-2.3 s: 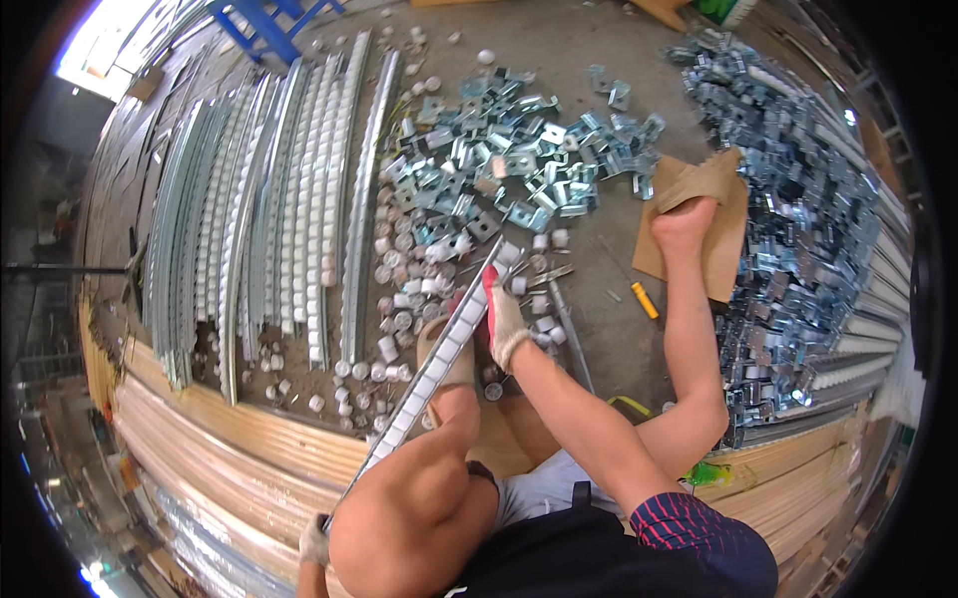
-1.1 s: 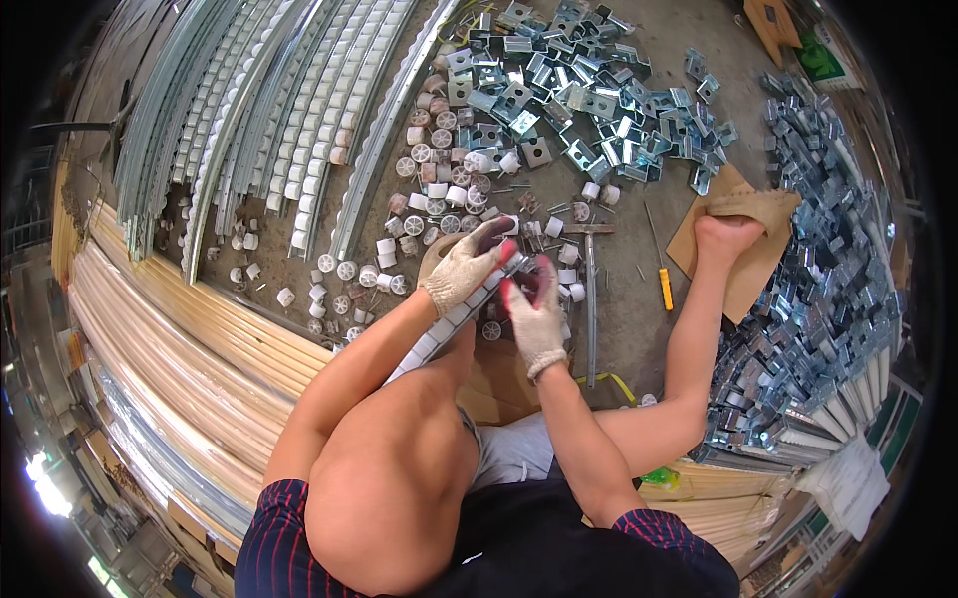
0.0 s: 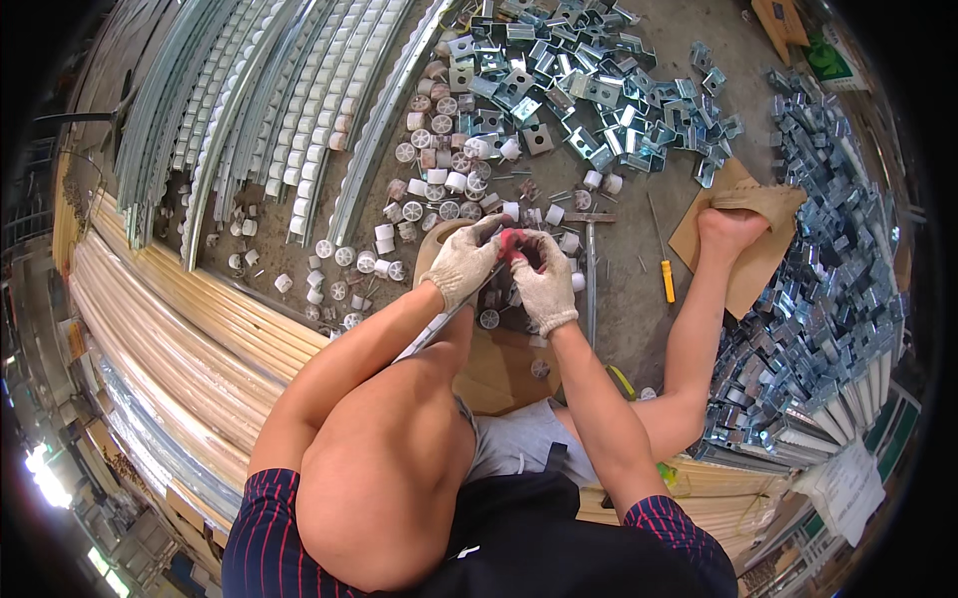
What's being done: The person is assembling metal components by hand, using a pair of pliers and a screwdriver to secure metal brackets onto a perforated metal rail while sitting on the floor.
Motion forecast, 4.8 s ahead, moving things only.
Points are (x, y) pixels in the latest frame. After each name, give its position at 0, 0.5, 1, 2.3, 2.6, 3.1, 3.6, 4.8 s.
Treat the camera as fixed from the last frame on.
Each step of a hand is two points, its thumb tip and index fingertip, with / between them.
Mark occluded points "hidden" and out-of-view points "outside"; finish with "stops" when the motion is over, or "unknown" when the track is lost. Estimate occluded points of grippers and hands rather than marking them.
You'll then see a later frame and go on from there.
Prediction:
left hand: (505, 228)/(505, 227) (505, 243)/(503, 227) (503, 237)/(502, 224) (502, 237)/(500, 233) (494, 237)/(490, 231) (503, 236)/(496, 229) (495, 234)/(496, 229) (487, 233)/(483, 241)
right hand: (510, 254)/(511, 238) (508, 259)/(522, 230) (502, 264)/(513, 236) (503, 265)/(510, 242) (500, 265)/(511, 241) (496, 265)/(515, 237) (496, 265)/(518, 227) (568, 201)/(580, 190)

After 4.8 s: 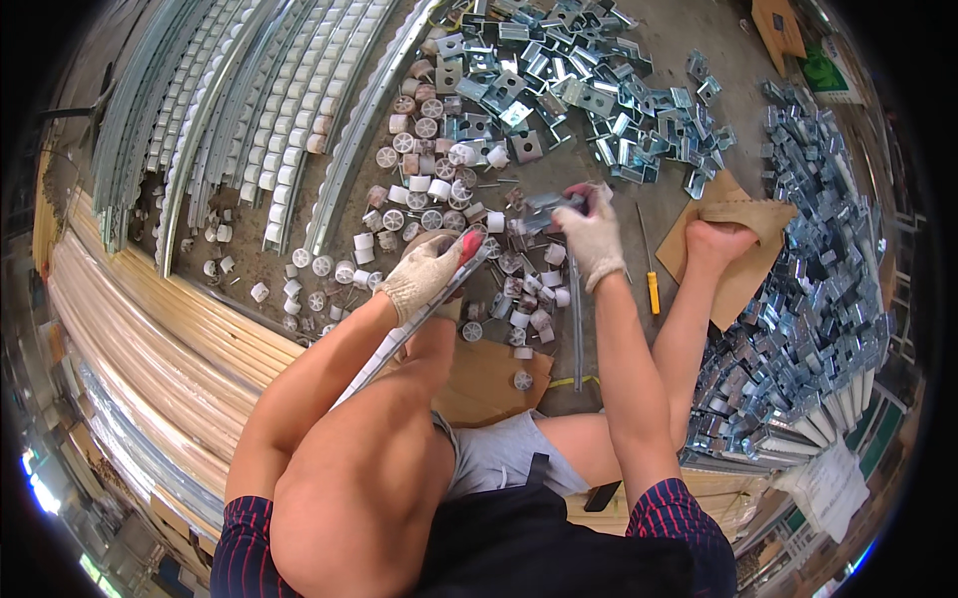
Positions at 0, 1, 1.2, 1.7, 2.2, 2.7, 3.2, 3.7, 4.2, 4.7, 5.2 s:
metal rail with white rollers: (389, 344) (470, 268) (471, 281) (477, 309) (469, 281) (461, 268) (473, 277) (383, 367) (336, 345) (358, 329) (238, 301)
metal-handled hammer: (576, 306) (576, 306) (576, 306) (576, 306) (575, 289) (654, 291) (587, 303) (645, 282) (610, 285) (618, 286) (618, 293)
steel end bracket: (548, 211) (508, 249) (508, 263) (508, 290) (511, 259) (505, 243) (509, 258) (519, 250) (496, 250) (497, 244) (429, 240)
left hand: (471, 244)/(467, 250) (478, 294)/(466, 254) (478, 302)/(464, 274) (480, 323)/(479, 284) (471, 303)/(466, 260) (466, 294)/(458, 242) (479, 308)/(472, 256) (504, 298)/(481, 235) (467, 295)/(459, 241) (304, 430)/(283, 409) (305, 441)/(287, 418)
right hand: (556, 210)/(567, 199) (516, 212)/(515, 210) (516, 224)/(517, 220) (515, 261)/(517, 260) (563, 286)/(585, 279) (619, 314)/(597, 312) (607, 324)/(588, 322) (622, 317)/(601, 312) (608, 317)/(597, 308) (601, 304)/(621, 289) (635, 168)/(658, 167)

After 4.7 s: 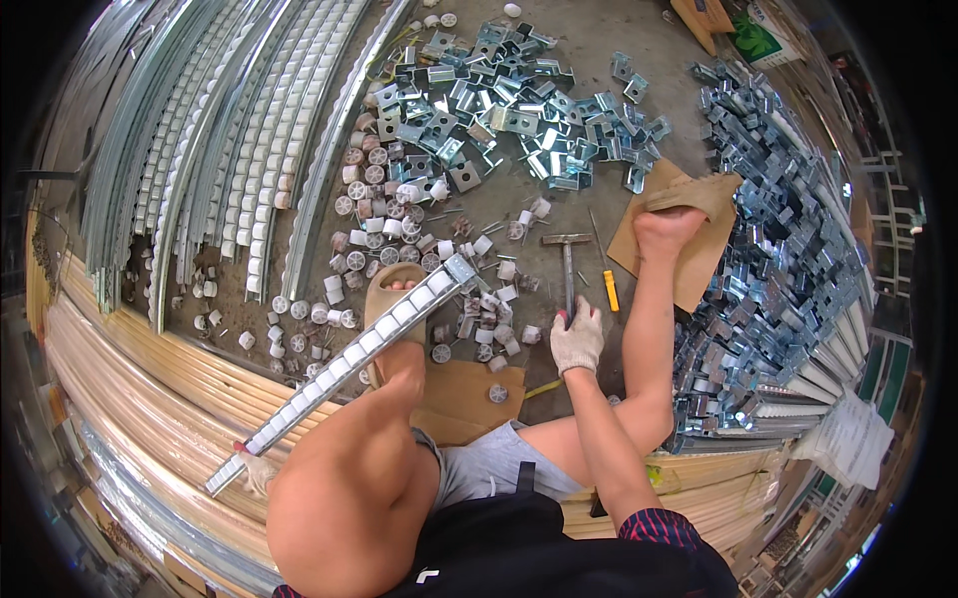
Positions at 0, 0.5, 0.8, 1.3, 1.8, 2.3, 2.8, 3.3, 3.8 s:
metal rail with white rollers: (341, 366) (228, 344) (127, 338) (343, 351) (348, 362) (419, 303) (412, 314) (361, 389) (430, 339)
steel end bracket: (461, 272) (395, 275) hidden hidden hidden hidden hidden hidden hidden
steel end bracket: hidden (577, 173) (584, 212) (524, 274) (460, 282) (450, 291) (494, 273) (458, 308) (460, 313)
left hand: (300, 465)/(279, 447) (300, 470)/(282, 451) (203, 365)/(195, 337) (329, 382)/(324, 363) (344, 389)/(339, 332) (428, 317)/(419, 286) (433, 332)/(418, 300) (442, 352)/(426, 316) (443, 350)/(433, 319)
right hand: (566, 312)/(583, 294) (576, 178)/(600, 173) (582, 213)/(606, 201) (537, 256)/(537, 245) (470, 265)/(473, 263) (471, 266)/(473, 266) (523, 253)/(516, 250) (474, 272)/(465, 278) (472, 278)/(462, 283)

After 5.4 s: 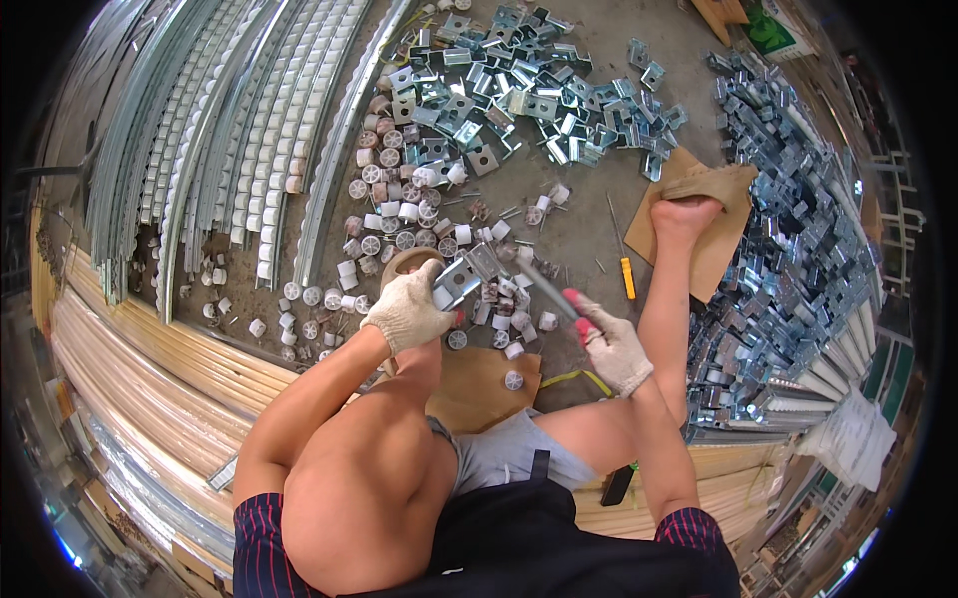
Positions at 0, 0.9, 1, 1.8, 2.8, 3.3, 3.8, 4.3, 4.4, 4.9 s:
metal rail with white rollers: (443, 296) (439, 300) (432, 302) (423, 332) (878, 342) (873, 327) hidden hidden hidden hidden
metal-handled hammer: (555, 296) (585, 266) (580, 266) (571, 280) stops
black smartphone: (617, 484) (617, 484) (617, 484) (617, 484) (617, 484) (617, 484) (617, 484) (619, 472) (623, 468) (593, 480)
left hand: (456, 317)/(437, 274) (448, 318)/(436, 263) (437, 323)/(424, 269) (371, 335)/(384, 286) (415, 351)/(430, 299) (416, 341)/(427, 297) (401, 350)/(411, 314) (394, 337)/(397, 303) (392, 336)/(392, 299) (388, 346)/(398, 304)
right hand: (586, 321)/(572, 285) (583, 307)/(599, 279) (578, 306)/(594, 278) (480, 368)/(479, 334) (891, 301)/(867, 298) (858, 275)/(855, 283) (774, 461)/(766, 458) (641, 459)/(647, 479) (627, 462)/(646, 479) (579, 477)/(616, 481)

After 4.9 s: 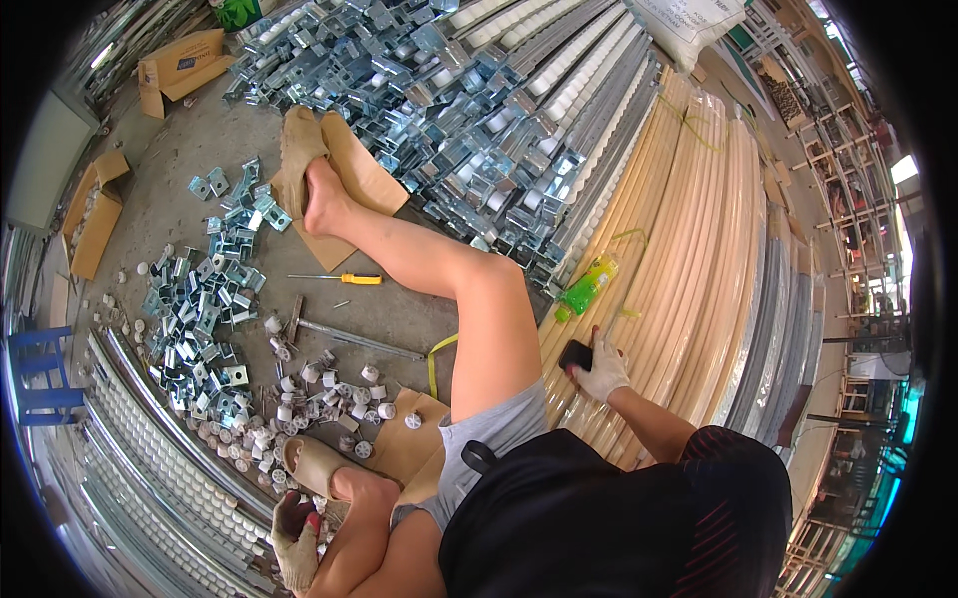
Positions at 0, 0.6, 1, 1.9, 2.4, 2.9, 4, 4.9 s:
metal rail with white rollers: hidden hidden hidden (159, 490) (203, 516) (362, 504) (322, 516) (276, 421)
yellow-handled screwdriver: (344, 278) (344, 278) (344, 278) (344, 278) (344, 278) (344, 278) (275, 400) (279, 415)
left hand: (316, 516)/(297, 493) (344, 519)/(325, 490) (356, 519)/(343, 487) (270, 536)/(269, 542) (369, 584)/(366, 591) outside (303, 414)/(294, 420) (300, 414)/(295, 418)
right hand: (578, 365)/(605, 322) (592, 282)/(605, 281) (590, 255)/(586, 259) (463, 280)/(453, 242) (381, 354)/(369, 337) (350, 346)/(342, 328) (303, 380)/(294, 370) (313, 392)/(314, 373)

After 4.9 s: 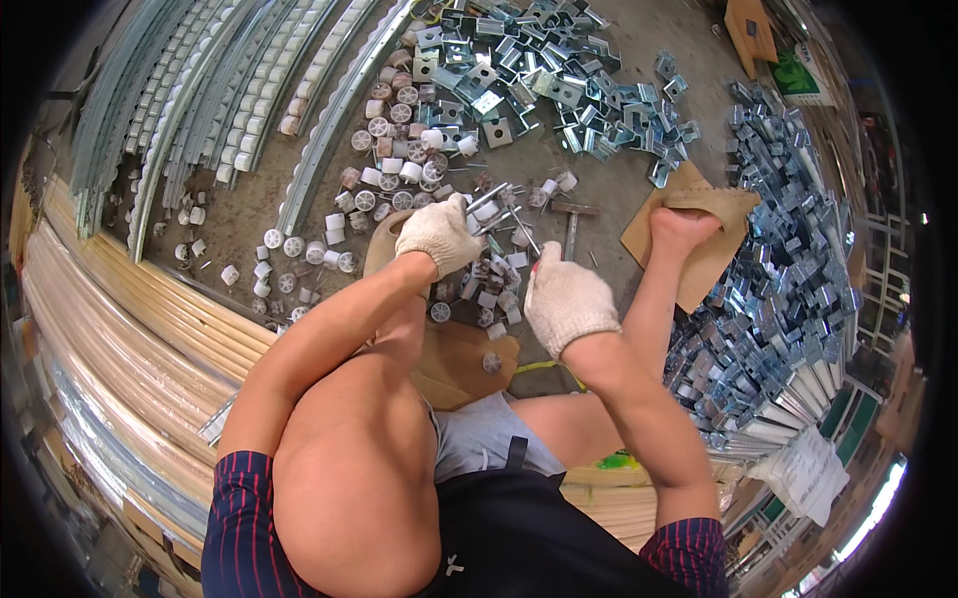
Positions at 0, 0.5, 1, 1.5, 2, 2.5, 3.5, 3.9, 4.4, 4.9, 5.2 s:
metal rail with white rollers: (481, 214) (481, 215) (479, 220) (482, 220) (474, 218) (474, 218) (471, 223) (369, 282) (373, 276) (374, 276) (355, 336)
yellow-handled screwdriver: (537, 254) (553, 250) (544, 205) (556, 219) (556, 219) (556, 219) (564, 225) (566, 226) (559, 277) (516, 269) (505, 275)
white plastic roller with pin: hidden hidden hidden (535, 160) (638, 204) (600, 185) (501, 203) (489, 215) (487, 213) (489, 216) (476, 199)
left hand: (477, 231)/(460, 218) (482, 235)/(460, 215) (482, 238)/(458, 217) (482, 243)/(457, 218) (478, 242)/(453, 220) (478, 242)/(451, 219) (474, 241)/(453, 218) (477, 244)/(452, 220) (477, 240)/(453, 215) (475, 242)/(452, 217) (463, 228)/(446, 204)
right hand: (539, 270)/(555, 264) (532, 256)/(541, 247) (553, 204)/(565, 186) (530, 171)/(527, 149) (612, 223)/(643, 175) (587, 200)/(598, 178) (519, 213)/(539, 197) (568, 246)/(581, 232) (566, 292)/(578, 280) (533, 277)/(544, 270) (501, 288)/(504, 277)

